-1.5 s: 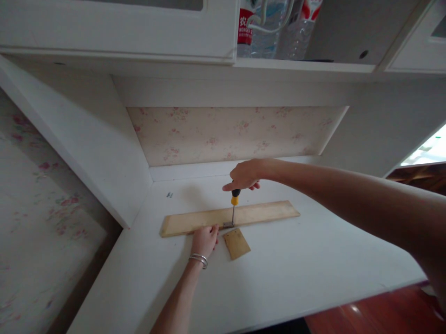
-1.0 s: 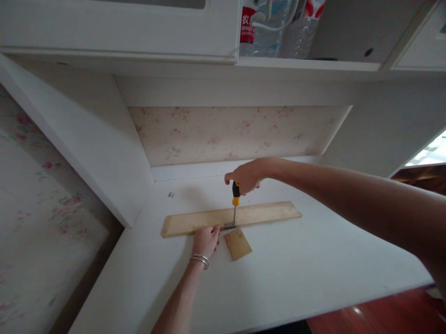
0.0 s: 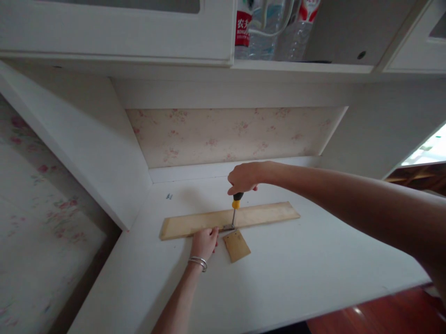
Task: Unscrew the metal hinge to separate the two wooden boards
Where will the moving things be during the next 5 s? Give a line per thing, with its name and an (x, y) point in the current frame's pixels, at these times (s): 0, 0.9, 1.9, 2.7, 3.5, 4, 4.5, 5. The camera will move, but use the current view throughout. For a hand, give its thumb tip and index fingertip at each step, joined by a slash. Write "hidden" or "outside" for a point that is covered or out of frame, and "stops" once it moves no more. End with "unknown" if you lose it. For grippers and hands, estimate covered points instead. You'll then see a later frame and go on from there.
right hand: (230, 196)/(239, 190) (231, 201)/(236, 189) (228, 201)/(235, 191) (231, 197)/(235, 190) (231, 200)/(231, 186) (228, 193)/(237, 186) (234, 202)/(232, 187) (231, 199)/(229, 181)

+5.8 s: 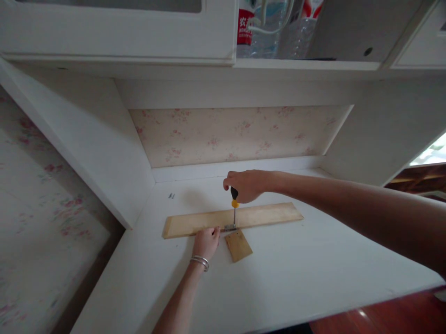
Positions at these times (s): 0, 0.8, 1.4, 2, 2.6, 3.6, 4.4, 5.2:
yellow and black screwdriver: (235, 203) (235, 205) (234, 203) (236, 203) (235, 202) (238, 202) (239, 193) (295, 227)
left hand: (219, 226)/(218, 242) (218, 227)/(218, 241) (218, 227)/(218, 242) (218, 227)/(218, 242) (218, 227)/(217, 241) (219, 227)/(217, 241) (218, 226)/(217, 241) (236, 223)/(235, 228)
right hand: (233, 200)/(227, 190) (232, 200)/(229, 191) (234, 201)/(230, 193) (233, 195)/(227, 189) (229, 200)/(226, 184) (237, 197)/(230, 188) (251, 185)/(242, 187) (314, 232)/(306, 229)

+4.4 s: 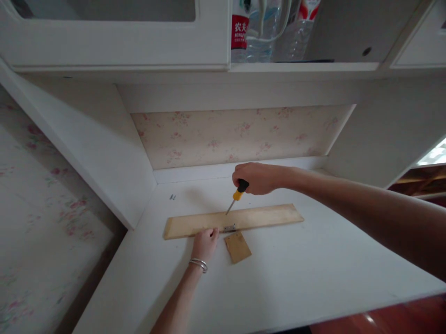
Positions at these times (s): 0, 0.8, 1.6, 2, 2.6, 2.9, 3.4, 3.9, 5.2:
yellow and black screwdriver: (237, 196) (295, 229) (278, 233) (279, 234) (278, 233) (278, 234) (277, 234) (275, 233) (279, 244)
small metal screw: (233, 225) hidden hidden hidden hidden (236, 215) (173, 203) (167, 201) (174, 200)
left hand: (217, 228)/(217, 243) (235, 225)/(234, 230) (236, 220)/(230, 225) (240, 226)/(243, 228) (237, 227)/(233, 229) (238, 216)/(232, 220) (174, 203)/(173, 204) (166, 202)/(167, 202) (230, 237)/(228, 237)
right hand: (249, 188)/(240, 189) (313, 235)/(306, 231) (293, 245)/(287, 238) (294, 244)/(288, 238) (294, 245)/(289, 238) (294, 245)/(289, 238) (292, 245)/(287, 238) (289, 244)/(286, 237) (296, 249)/(290, 243)

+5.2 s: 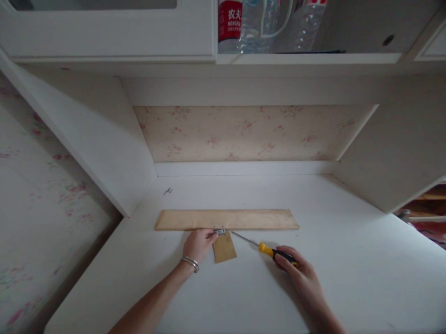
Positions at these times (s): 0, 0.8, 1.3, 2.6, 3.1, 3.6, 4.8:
long wooden board: (226, 220) (226, 220) (226, 220) (208, 177) stops
small wooden board: (224, 247) (224, 247) (224, 247) (224, 247) (224, 247) (225, 246) (193, 187)
metal hinge: (220, 232) (183, 198) (180, 193) stops
left hand: (217, 235)/(215, 234) (183, 194)/(178, 201) (181, 188)/(178, 193) (194, 185)/(199, 176) (195, 182)/(196, 176) (224, 251)/(225, 233) (189, 195)/(193, 195)

